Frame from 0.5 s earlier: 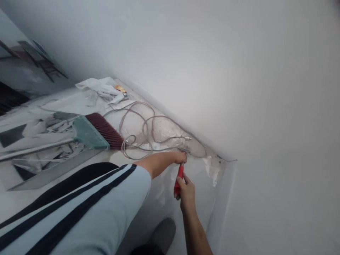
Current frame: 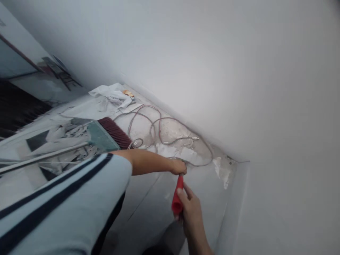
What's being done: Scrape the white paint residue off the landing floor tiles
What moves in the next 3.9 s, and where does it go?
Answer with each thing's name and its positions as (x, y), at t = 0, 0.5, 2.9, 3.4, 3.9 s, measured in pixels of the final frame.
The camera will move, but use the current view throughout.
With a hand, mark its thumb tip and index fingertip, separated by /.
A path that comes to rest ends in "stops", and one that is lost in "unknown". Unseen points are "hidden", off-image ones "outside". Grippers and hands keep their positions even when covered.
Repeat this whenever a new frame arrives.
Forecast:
red-handled floor scraper: (180, 184) (173, 196) hidden (213, 253) outside
looped electrical cable: (158, 135) (158, 135) hidden (143, 121) (143, 121)
left hand: (178, 172)/(179, 173) (177, 176)/(186, 170) unknown
right hand: (177, 184)/(179, 181) (182, 191)/(182, 185) unknown

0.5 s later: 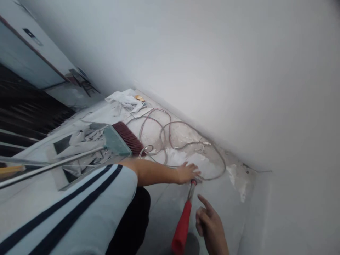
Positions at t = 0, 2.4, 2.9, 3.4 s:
red-handled floor scraper: (188, 207) hidden outside outside
looped electrical cable: (167, 138) hidden (155, 125) (155, 125)

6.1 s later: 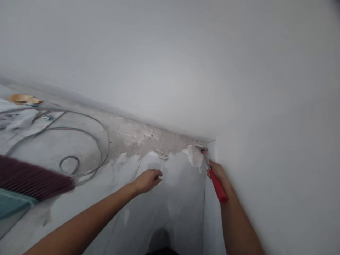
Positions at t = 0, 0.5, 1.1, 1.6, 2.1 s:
red-handled floor scraper: (211, 174) (211, 179) (211, 188) (194, 174) (194, 174)
left hand: (160, 178)/(161, 177) (148, 196)/(150, 196) (150, 199)/(151, 199) (144, 203)/(147, 202) (145, 203)/(147, 201)
right hand: (208, 162)/(208, 160) (206, 162)/(206, 161) (206, 184)/(207, 181) (192, 166)/(194, 171) (193, 165)/(194, 171)

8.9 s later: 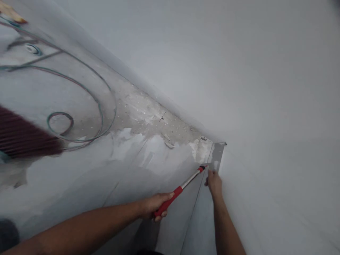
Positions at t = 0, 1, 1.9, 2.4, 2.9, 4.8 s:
red-handled floor scraper: (181, 188) (179, 198) (177, 197) (173, 191) (170, 188) (186, 196)
left hand: (173, 192)/(173, 204) (170, 202)/(166, 214) (168, 202)/(168, 212) (164, 196)/(166, 207) (160, 191)/(166, 203) (182, 196)/(180, 204)
right hand: (209, 169)/(207, 172) (218, 151)/(227, 145) (215, 153)/(223, 146) (213, 152)/(219, 147) (218, 153)/(225, 147) (202, 175)/(204, 179)

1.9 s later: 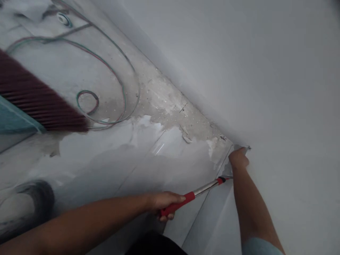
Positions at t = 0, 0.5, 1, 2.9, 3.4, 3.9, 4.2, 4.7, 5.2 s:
red-handled floor scraper: (194, 195) (191, 188) (188, 185) (201, 194) (203, 192) (213, 178) (207, 187) (211, 181) (207, 184)
left hand: (185, 197)/(183, 207) (181, 191)/(182, 202) (179, 186)/(182, 198) (201, 195)/(195, 201) (204, 192)/(197, 197) (209, 184)/(202, 191) (206, 187)/(200, 194) (207, 186)/(200, 194) (201, 194)/(197, 189)
right hand: (236, 155)/(246, 149) (233, 153)/(242, 149) (240, 156)/(248, 150) (219, 176)/(220, 180) (222, 173)/(224, 177) (225, 167)/(226, 170) (223, 169)/(224, 172) (225, 170)/(227, 173) (223, 169)/(224, 172)

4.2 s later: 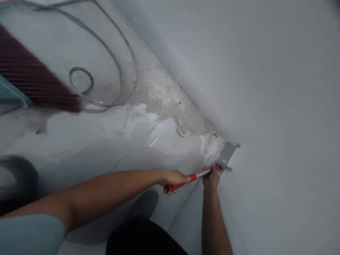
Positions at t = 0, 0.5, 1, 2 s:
red-handled floor scraper: (195, 176) (199, 171) (195, 174) (191, 171)
left hand: (194, 175)/(188, 182) (195, 174)/(188, 182) (189, 181)/(186, 178) (177, 176)/(184, 164)
right hand: (212, 162)/(213, 165) (214, 163)/(215, 165) (212, 162)/(213, 164) (206, 159)/(205, 160)

